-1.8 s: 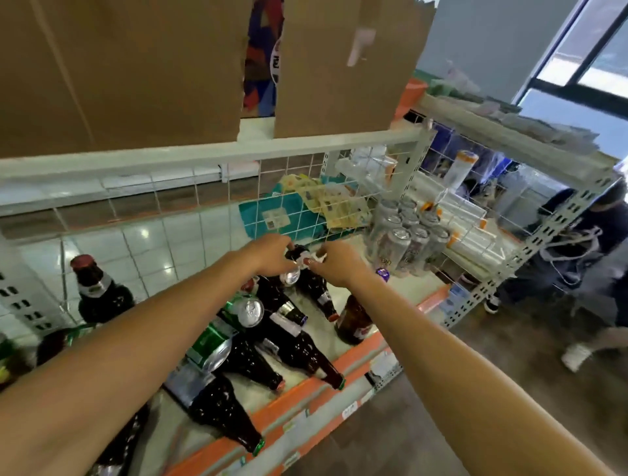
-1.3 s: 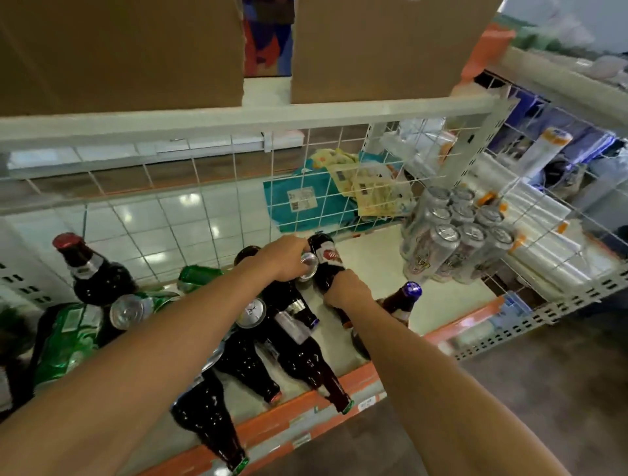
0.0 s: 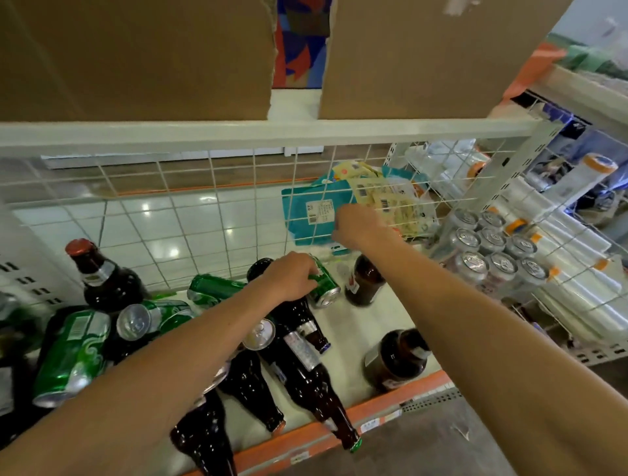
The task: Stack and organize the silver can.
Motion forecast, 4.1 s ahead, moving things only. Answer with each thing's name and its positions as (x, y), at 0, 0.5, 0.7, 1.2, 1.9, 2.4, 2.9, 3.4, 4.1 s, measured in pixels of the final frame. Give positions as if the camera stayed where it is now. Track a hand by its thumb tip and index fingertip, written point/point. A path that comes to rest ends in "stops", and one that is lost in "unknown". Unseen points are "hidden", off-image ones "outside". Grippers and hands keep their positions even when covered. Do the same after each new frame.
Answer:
green beer can: (321, 283) (313, 281) (314, 280) (273, 290) hidden hidden hidden hidden hidden
left hand: (315, 281)/(315, 270) (288, 289)/(291, 281) (279, 282)/(283, 273) (210, 281)/(202, 248) unknown
right hand: (339, 232)/(341, 231) (296, 279)/(316, 269) (300, 276)/(322, 266) (265, 261)/(299, 248) unknown

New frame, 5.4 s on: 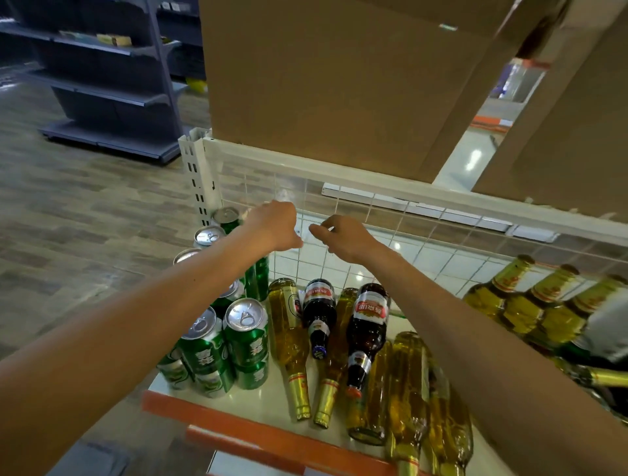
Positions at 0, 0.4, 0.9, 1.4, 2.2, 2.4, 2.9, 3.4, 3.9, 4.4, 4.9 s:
left hand: (301, 240)/(287, 226) (449, 302)/(431, 278) outside outside outside outside outside outside outside outside outside
right hand: (311, 224)/(321, 230) (477, 285)/(484, 293) outside outside outside outside outside outside outside outside outside

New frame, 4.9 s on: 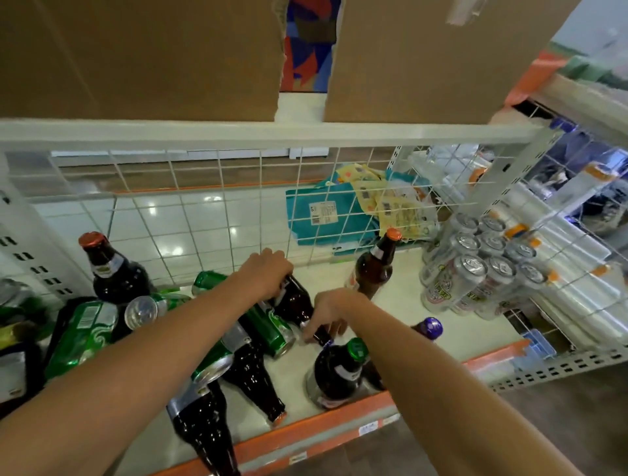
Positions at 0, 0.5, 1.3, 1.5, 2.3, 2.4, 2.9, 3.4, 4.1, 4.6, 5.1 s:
brown glass bottle with blue cap: (294, 301) (302, 265) (314, 269) (314, 268) (316, 262) stops
green beer can: (211, 361) (211, 361) (211, 361) (211, 361) (177, 365) (165, 368) outside hidden hidden hidden hidden
left hand: (276, 286)/(288, 271) (292, 283)/(289, 265) (253, 276)/(249, 255) (209, 290)/(202, 269) (134, 331)/(142, 310) (129, 335)/(135, 312) outside unknown
right hand: (308, 341)/(322, 330) (315, 256)/(335, 254) (314, 246)/(328, 237) (309, 237)/(316, 225) (165, 338)/(197, 324) (162, 337)/(199, 318) outside unknown

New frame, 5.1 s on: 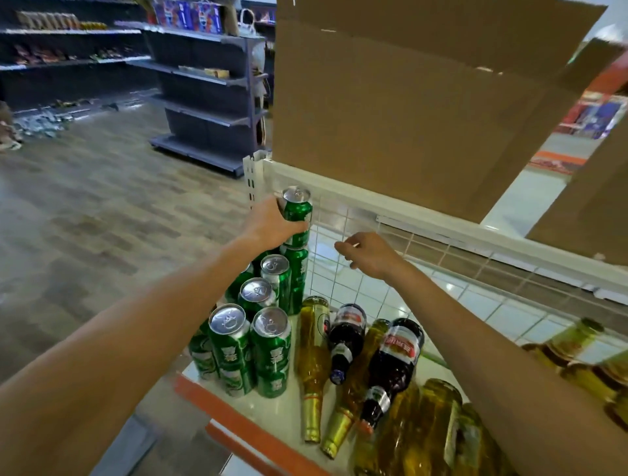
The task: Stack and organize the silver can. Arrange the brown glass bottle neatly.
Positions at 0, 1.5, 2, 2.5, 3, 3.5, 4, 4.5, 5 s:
left hand: (309, 225)/(294, 216) outside unknown
right hand: (335, 243)/(343, 250) outside unknown

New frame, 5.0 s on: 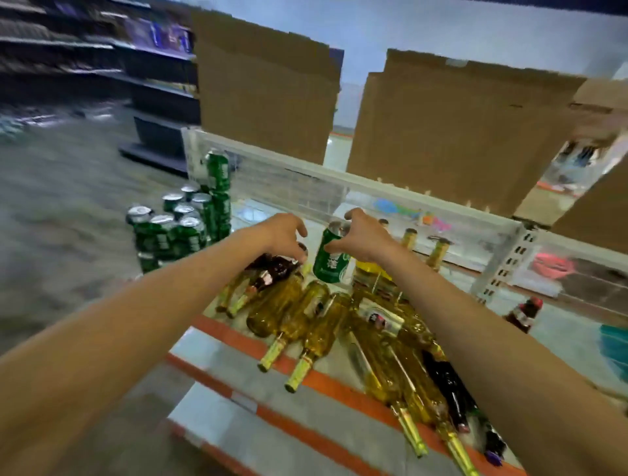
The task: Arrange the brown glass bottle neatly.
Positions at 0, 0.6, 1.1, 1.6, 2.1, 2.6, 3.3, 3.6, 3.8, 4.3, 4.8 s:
green beer can: (333, 252) (162, 213) (191, 164) (197, 172) (196, 176) (196, 176) hidden hidden hidden hidden hidden
brown glass bottle with orange cap: (603, 440) (603, 440) (603, 440) (603, 440) (603, 440) (603, 440) (603, 440) (603, 440) (603, 440) (613, 443) outside
left hand: (307, 259)/(304, 234) (181, 227)/(165, 216) (205, 174)/(197, 167) (208, 186)/(204, 177) (210, 147)/(206, 132) (343, 236)/(346, 226) (566, 384)/(560, 360) (627, 417)/(625, 393) outside (584, 406)/(595, 415) (607, 432)/(614, 409)
right hand: (324, 246)/(346, 214) (148, 210)/(169, 181) (212, 170)/(223, 168) (214, 186)/(225, 184) (234, 197)/(247, 194) (345, 259)/(358, 263) (593, 423)/(606, 428) outside outside outside outside

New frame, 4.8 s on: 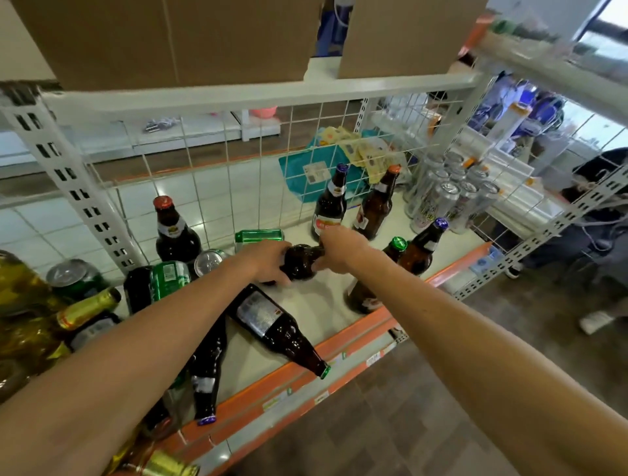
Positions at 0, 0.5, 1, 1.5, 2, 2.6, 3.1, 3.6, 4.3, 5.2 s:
brown glass bottle with orange cap: (300, 261) (313, 244) (310, 244) (310, 243) (316, 253) stops
brown glass bottle with green cap: (276, 327) (276, 327) (276, 327) (276, 327) (276, 327) (313, 292) (323, 284) (325, 291) (323, 305) (323, 305)
brown glass bottle with blue cap: (208, 358) (208, 358) (208, 358) (208, 358) (208, 358) (208, 358) (208, 358) (208, 358) (244, 334) (279, 311)
left hand: (288, 284)/(290, 254) (320, 266)/(307, 236) (318, 266)/(305, 239) (313, 276)/(307, 245) (301, 278)/(294, 257) (298, 291)/(301, 271) (324, 310)/(312, 285) (265, 285)/(267, 268) (223, 315)/(245, 284) (287, 326)/(268, 296)
right hand: (314, 266)/(325, 250) (314, 224)/(323, 216) (314, 226)/(320, 214) (317, 221)/(322, 211) (315, 292)/(329, 280) (329, 313)/(349, 293) (325, 259)/(331, 236) (314, 235)/(311, 223) (236, 367)/(269, 342) (279, 274)/(283, 257)

